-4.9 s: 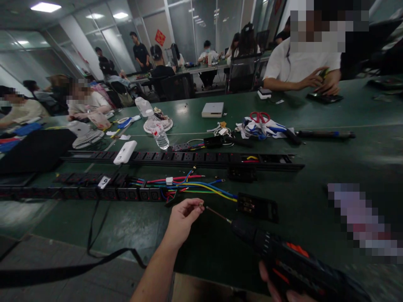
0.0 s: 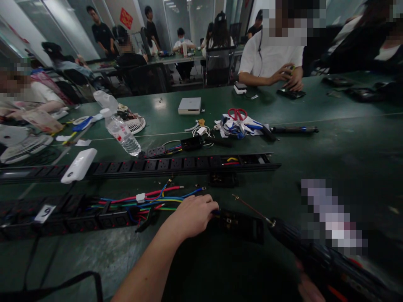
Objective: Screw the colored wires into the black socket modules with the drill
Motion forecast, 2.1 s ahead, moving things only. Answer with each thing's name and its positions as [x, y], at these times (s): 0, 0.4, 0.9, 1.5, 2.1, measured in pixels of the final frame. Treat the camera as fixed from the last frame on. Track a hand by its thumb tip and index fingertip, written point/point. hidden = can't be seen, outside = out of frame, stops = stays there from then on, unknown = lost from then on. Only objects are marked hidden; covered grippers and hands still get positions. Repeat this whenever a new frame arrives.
black and orange cordless drill: hidden hidden [349, 271] [334, 257] [298, 237]
black socket module with colored wires: [239, 225] [239, 219] [239, 218] [239, 216] [240, 225]
small brass screw: hidden hidden [236, 193] [225, 169] [221, 162]
left hand: [212, 214]/[217, 211] [210, 208]/[215, 208] [213, 211]/[220, 208] [207, 208]/[206, 203] [204, 213]/[202, 209]

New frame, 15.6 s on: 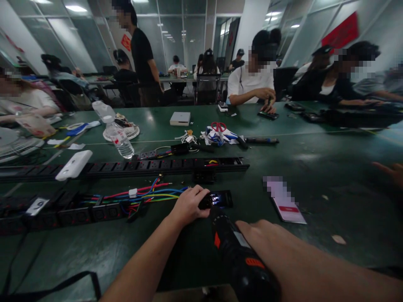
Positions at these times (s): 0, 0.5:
right hand: [255, 286]/[242, 255] [246, 278]/[230, 244]

